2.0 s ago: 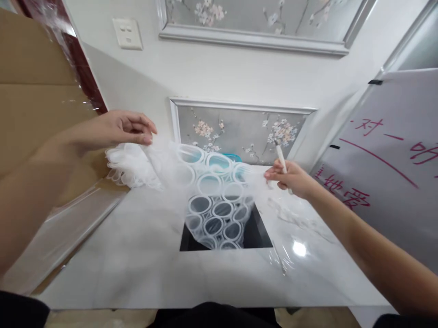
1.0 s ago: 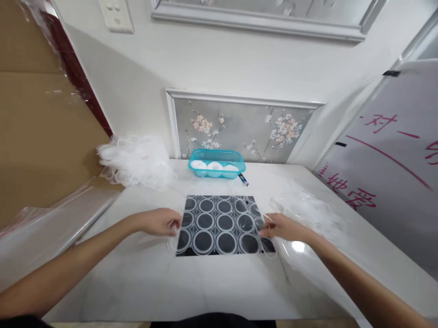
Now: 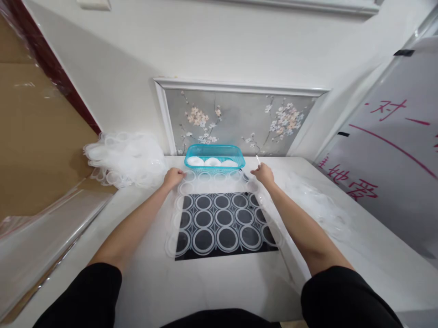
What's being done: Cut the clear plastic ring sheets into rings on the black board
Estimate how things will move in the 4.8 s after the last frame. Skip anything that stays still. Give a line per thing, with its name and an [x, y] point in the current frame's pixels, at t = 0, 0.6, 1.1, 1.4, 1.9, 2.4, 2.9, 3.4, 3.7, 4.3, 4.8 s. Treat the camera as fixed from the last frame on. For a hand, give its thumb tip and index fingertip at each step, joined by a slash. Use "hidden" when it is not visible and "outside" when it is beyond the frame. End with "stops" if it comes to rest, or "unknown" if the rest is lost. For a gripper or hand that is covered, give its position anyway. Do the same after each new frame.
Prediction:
white craft knife: [259, 163] [235, 207] [213, 226] [206, 234] [204, 237] [207, 246] [240, 205] [228, 239] [229, 241] [243, 222] [255, 242]
left hand: [187, 174]/[183, 177] [179, 228]/[178, 221] [174, 283]/[192, 271] [171, 276]/[186, 262] [168, 276]/[183, 261] [171, 276]/[178, 271] [173, 273]/[179, 270] [201, 305]/[201, 277] [201, 300]/[202, 270] [200, 326]/[198, 279] [224, 294]/[223, 264]
right hand: [252, 172]/[256, 170] [234, 202]/[227, 193] [200, 228]/[198, 234] [194, 241]/[193, 246] [193, 243]/[192, 249] [188, 256]/[184, 259] [214, 203]/[207, 200] [209, 248]/[207, 251] [210, 250]/[207, 252] [230, 222]/[221, 221] [234, 247]/[230, 249]

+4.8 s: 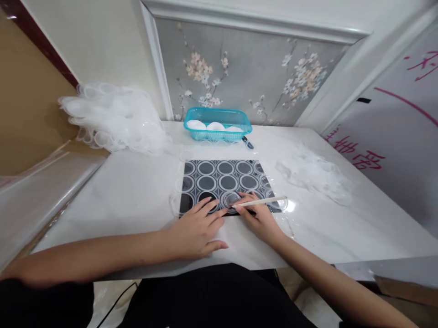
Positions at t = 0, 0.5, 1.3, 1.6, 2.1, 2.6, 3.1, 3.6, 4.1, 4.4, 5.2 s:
white craft knife: [257, 202] [255, 207] [280, 199] [280, 202] [314, 187] [300, 194] [297, 191] [330, 176] [339, 151] [279, 170] [206, 194]
left hand: [226, 247]/[224, 222] [229, 245]/[225, 223] [251, 239]/[245, 215] [253, 236]/[246, 213] [254, 242]/[248, 215] [274, 229]/[264, 205] [272, 231]/[263, 206] [271, 239]/[263, 207] [293, 237]/[285, 206] [241, 266]/[246, 234] [179, 233]/[180, 222]
right hand: [236, 207]/[232, 210] [236, 210]/[230, 212] [260, 202]/[254, 205] [260, 206]/[253, 207] [294, 177]/[286, 173] [279, 194]/[273, 196] [277, 193]/[271, 195] [312, 171]/[302, 168] [320, 161]/[319, 161] [262, 179]/[260, 178] [187, 209]/[184, 211]

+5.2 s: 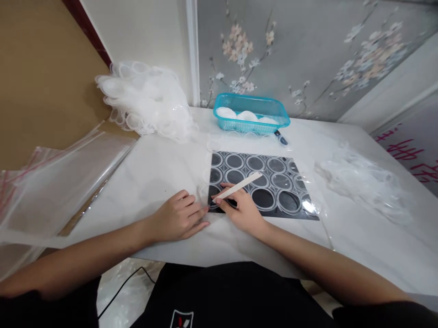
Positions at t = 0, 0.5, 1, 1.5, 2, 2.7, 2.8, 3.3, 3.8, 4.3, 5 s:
white craft knife: [237, 187] [224, 241] [286, 151] [281, 172] [317, 191] [353, 223] [359, 224] hidden hidden hidden [309, 177]
thin translucent plastic ring: hidden hidden [233, 172] [239, 181] [302, 201] [325, 217] [322, 214] [341, 158] [312, 182] [312, 219] [273, 196]
left hand: [208, 222]/[209, 212] [212, 226]/[206, 212] [210, 225]/[209, 211] [213, 220]/[212, 211] [235, 227]/[237, 214] [268, 251]/[285, 229] [310, 276]/[323, 248] unknown
right hand: [217, 200]/[213, 201] [217, 215]/[211, 215] [259, 147]/[254, 149] [264, 175]/[262, 178] [299, 181]/[287, 191] [319, 190]/[301, 202] [316, 187]/[296, 202] [400, 99]/[375, 124] unknown

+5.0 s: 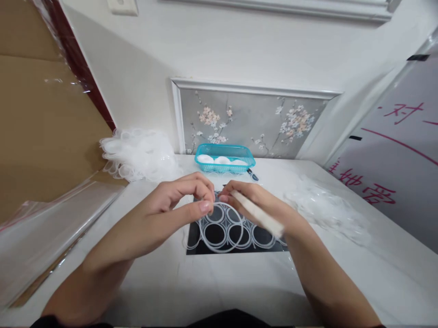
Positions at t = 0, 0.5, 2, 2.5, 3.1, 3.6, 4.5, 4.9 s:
white craft knife: [253, 210] [296, 215] [287, 190] [292, 192] [310, 198] [316, 208] [319, 209] [321, 210]
thin translucent plastic ring: [222, 227] [215, 212] [222, 199] [223, 200] [227, 203] [225, 204] [220, 203] [219, 203]
left hand: [212, 201]/[209, 216] [207, 195]/[205, 213] [209, 185]/[207, 204] [209, 188]/[205, 208] [205, 191]/[196, 214] [204, 194]/[200, 208] [196, 191]/[194, 211] [196, 192]/[195, 212]
right hand: [223, 199]/[226, 204] [226, 213]/[225, 223] [239, 185]/[233, 192] [242, 186]/[238, 193] [254, 189]/[248, 196] [253, 195]/[249, 201] [247, 196]/[243, 206] [246, 195]/[242, 203]

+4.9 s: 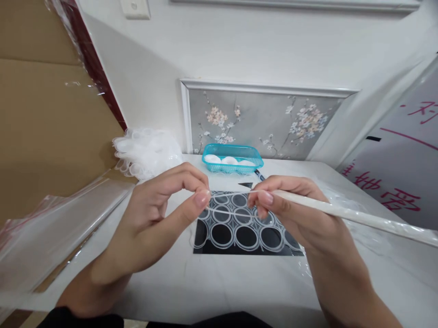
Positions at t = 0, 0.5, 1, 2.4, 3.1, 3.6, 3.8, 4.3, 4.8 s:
white craft knife: [341, 213] [289, 178] [257, 227] [258, 241] [288, 198] [258, 214] [260, 205] [260, 179] [278, 168]
thin translucent plastic ring: [230, 202] [241, 212] hidden hidden hidden hidden hidden hidden hidden
thin translucent plastic ring: hidden hidden [225, 233] [225, 233] [230, 226] [227, 222] [226, 213] [228, 209] [256, 201]
left hand: [208, 191]/[206, 210] [242, 211]/[237, 210] [220, 285]/[225, 256] [222, 283]/[224, 257] [219, 283]/[224, 256] [220, 278]/[225, 252] [221, 273]/[226, 239] [205, 224]/[211, 196] [241, 199]/[244, 211]
right hand: [258, 195]/[253, 203] [278, 160]/[250, 164] [238, 227]/[236, 228] [233, 242]/[227, 238] [250, 202]/[245, 201] [237, 226]/[236, 228] [239, 211]/[237, 214] [233, 195]/[230, 200] [269, 173]/[260, 181]

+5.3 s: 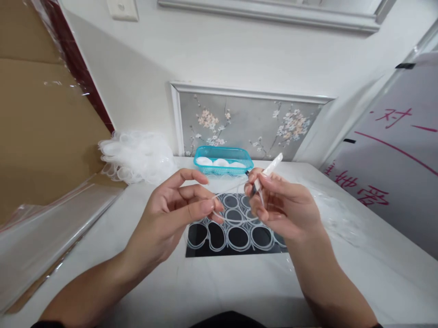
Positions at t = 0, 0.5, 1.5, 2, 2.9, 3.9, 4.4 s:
white craft knife: [266, 173] [271, 176] [273, 185] [266, 190] [219, 219] stops
dark thread snips: [248, 173] [248, 173] [248, 173] [248, 173] [248, 173] [280, 154] [234, 189]
thin translucent plastic ring: [235, 204] [236, 208] [231, 217] [236, 224] [208, 223] [207, 206] [210, 213]
left hand: [215, 204]/[208, 186] [212, 210]/[202, 187] [211, 224]/[209, 197] [219, 226]/[225, 227] [204, 208]/[208, 210] [207, 195]/[211, 196] [208, 205]/[213, 207]
right hand: [261, 177]/[251, 188] [265, 183]/[256, 191] [270, 197]/[265, 208] [263, 202]/[250, 214] [226, 221]/[240, 224] [278, 150]/[277, 151] [233, 183]/[225, 204]

